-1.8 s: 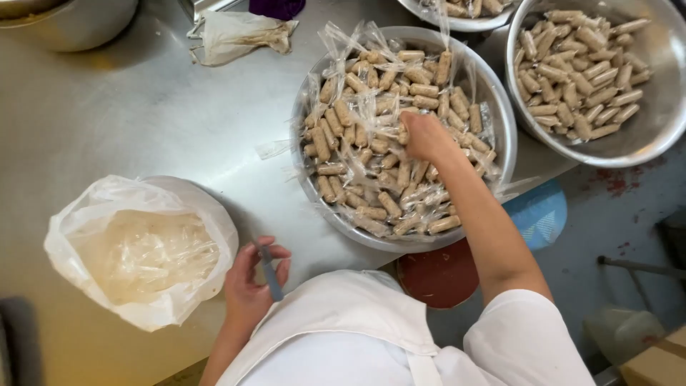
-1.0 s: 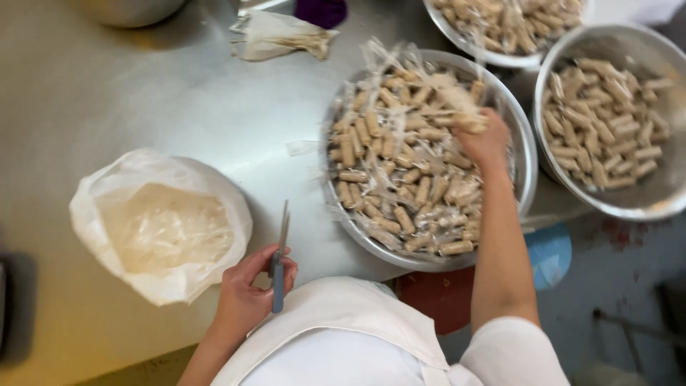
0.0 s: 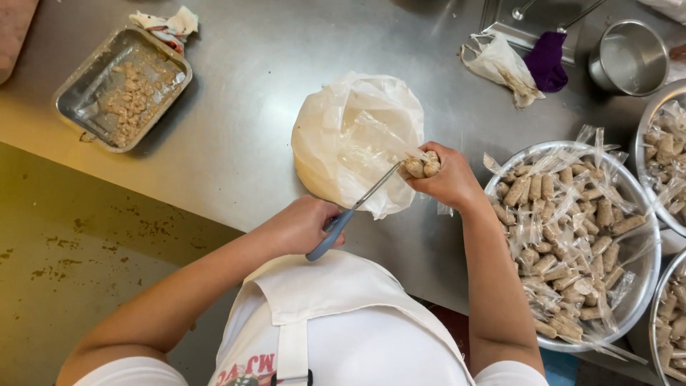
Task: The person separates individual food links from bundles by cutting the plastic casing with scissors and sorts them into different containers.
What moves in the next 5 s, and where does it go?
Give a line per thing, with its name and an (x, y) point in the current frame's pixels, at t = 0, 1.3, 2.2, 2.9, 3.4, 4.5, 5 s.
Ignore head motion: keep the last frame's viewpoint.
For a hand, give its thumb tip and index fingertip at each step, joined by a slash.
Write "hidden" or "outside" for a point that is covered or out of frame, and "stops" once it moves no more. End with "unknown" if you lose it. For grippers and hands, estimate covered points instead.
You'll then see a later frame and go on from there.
blue-handled scissors: (350, 211) (344, 207) (378, 213) (367, 205) (362, 205) (358, 199) (338, 192)
bunch of plastic-cased sausage links: (422, 164) (406, 177) (460, 138) (439, 149) (437, 150) (418, 160) (547, 224)
left hand: (346, 240)/(332, 235) (338, 231)/(336, 230) (381, 238)/(378, 249) (370, 225)/(365, 236) (365, 227)/(361, 237) (362, 222)/(359, 234) (340, 207)/(342, 220)
right hand: (410, 185)/(415, 162) (415, 185)/(411, 170) (457, 130)/(464, 119) (433, 141)/(440, 131) (432, 141)/(439, 132) (411, 150)/(421, 148) (571, 220)/(563, 215)

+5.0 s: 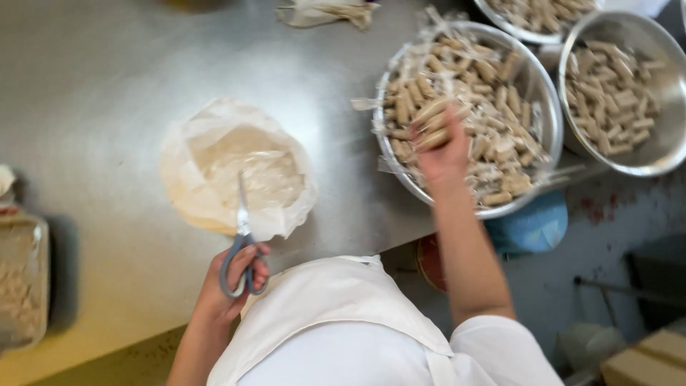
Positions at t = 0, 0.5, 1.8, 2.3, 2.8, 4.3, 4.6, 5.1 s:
blue-handled scissors: (243, 234) (289, 209) (352, 199) (361, 205) (374, 200) (382, 162) (463, 113) (393, 149)
bunch of plastic-cased sausage links: hidden hidden hidden hidden hidden (528, 53) (484, 91) (541, 90)
left hand: (254, 245)/(267, 253) (302, 220)/(310, 227) (366, 213)/(366, 219) (376, 221)/(374, 226) (388, 216)/(385, 219) (398, 179)/(392, 168) (472, 117)/(468, 88) (407, 169)/(396, 147)
right hand: (446, 109)/(440, 108) (499, 87)/(497, 82) (530, 216)/(531, 227) unknown

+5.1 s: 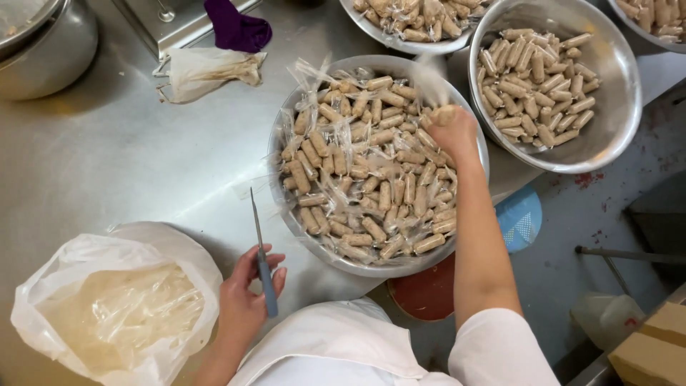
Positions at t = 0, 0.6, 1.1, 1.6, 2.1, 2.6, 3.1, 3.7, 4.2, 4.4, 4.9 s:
blue-handled scissors: (263, 255) (251, 269) (247, 301) (169, 376) outside outside outside outside outside outside outside
bunch of plastic-cased sausage links: (442, 115) (436, 72) (377, 112) (180, 276) (150, 295) (161, 287) (170, 294) (92, 299) (110, 264) (115, 272) (135, 264)
left hand: (283, 274)/(267, 251) (270, 282)/(261, 262) (266, 327)/(256, 305) outside outside outside outside outside outside outside outside
right hand: (424, 117)/(438, 122) (421, 86)/(435, 67) (370, 132)/(373, 110) (197, 306)/(171, 284) (171, 318)/(156, 297) (177, 299)/(158, 283) (182, 283)/(166, 287) (100, 319)/(91, 308) (96, 265)/(89, 251) (104, 273)/(94, 259) (120, 264)/(119, 248)

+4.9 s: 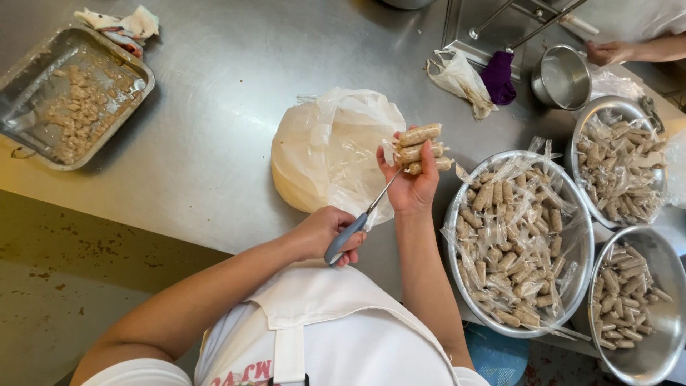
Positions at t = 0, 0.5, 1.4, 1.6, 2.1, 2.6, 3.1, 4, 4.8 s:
blue-handled scissors: (364, 214) (357, 213) (355, 219) (349, 215) (346, 215) (344, 214) (340, 212) (355, 188) (382, 230)
bunch of plastic-cased sausage links: (421, 149) (413, 152) (420, 158) (417, 159) (414, 161) (411, 165) (416, 172) (665, 295) (436, 173)
left hand: (366, 242)/(361, 246) (354, 240)/(353, 241) (355, 246)/(351, 248) (347, 239)/(344, 245) (347, 238)/(345, 246) (347, 235)/(343, 244) (343, 232)/(336, 242) (357, 212)/(357, 218) (390, 257)/(385, 255)
right hand: (428, 143)/(416, 131) (419, 147)/(407, 137) (430, 155)/(419, 139) (423, 154)/(414, 142) (418, 155)/(414, 146) (417, 157)/(411, 150) (422, 165)/(415, 160) (683, 297)/(676, 291) (430, 168)/(432, 157)

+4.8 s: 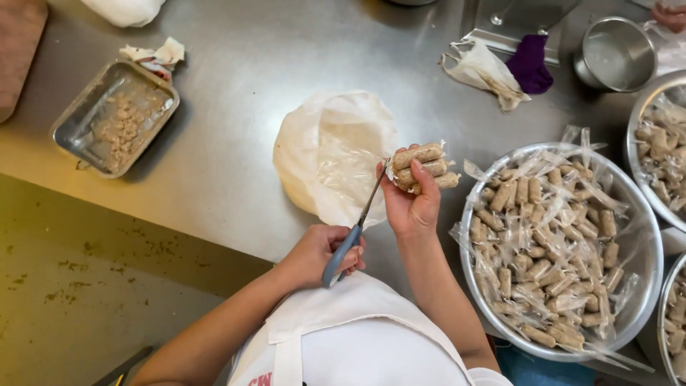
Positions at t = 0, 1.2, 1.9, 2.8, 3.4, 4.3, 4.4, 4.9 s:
blue-handled scissors: (358, 227) (317, 93) (331, 83) (267, 67) (331, 92) (339, 180) (348, 187) (378, 213)
white plastic bag of casing scraps: (336, 158) (340, 160) (322, 177) (324, 155) (324, 169) (317, 157) stops
bunch of plastic-cased sausage links: hidden hidden hidden hidden hidden (547, 262) (595, 283) (589, 262)
left hand: (365, 254)/(362, 253) (321, 126)/(305, 92) (310, 101)/(315, 83) (278, 98)/(263, 69) (323, 126)/(324, 96) (347, 208)/(347, 182) (353, 210)/(356, 184) (382, 235)/(382, 205)
right hand: (412, 162)/(418, 151) (369, 150)/(388, 116) (290, 248)/(287, 247) (392, 135)/(390, 126) (332, 211)/(326, 192) (536, 273)/(557, 259) (577, 286)/(589, 273) (588, 284)/(588, 268)

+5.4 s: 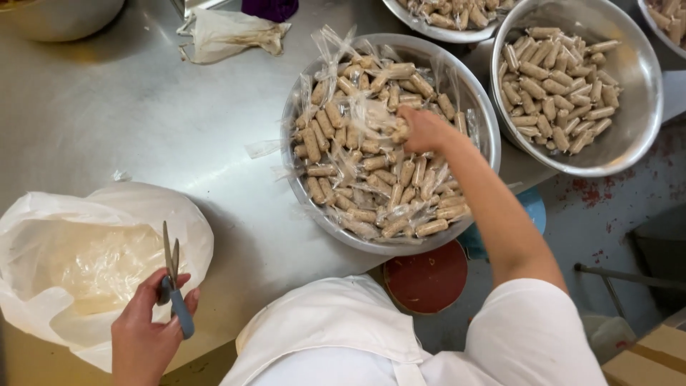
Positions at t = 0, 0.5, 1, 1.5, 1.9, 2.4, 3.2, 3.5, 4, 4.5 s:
blue-handled scissors: (173, 284) (166, 278) (184, 314) (126, 341) (111, 351) (112, 360) (104, 366) (109, 365) (92, 376) (97, 369)
bunch of plastic-cased sausage links: (398, 129) (414, 80) (264, 154) (132, 259) (142, 259) (150, 250) (147, 269) (142, 273) (152, 276) (142, 285)
left hand: (196, 297)/(171, 273) (190, 293)/(162, 271) (197, 345)/(190, 327) (141, 369)/(140, 362) (126, 380)/(126, 378) outside/(131, 385) outside/(125, 385) outside/(130, 385) outside outside
right hand: (413, 151)/(396, 121) (410, 97)/(424, 82) (256, 196)/(252, 169) (144, 288)/(130, 255) (156, 275)/(141, 251) (169, 257)/(155, 241) (168, 271)/(147, 263) (165, 275)/(141, 267) (174, 273)/(152, 270) (164, 286)/(142, 279)

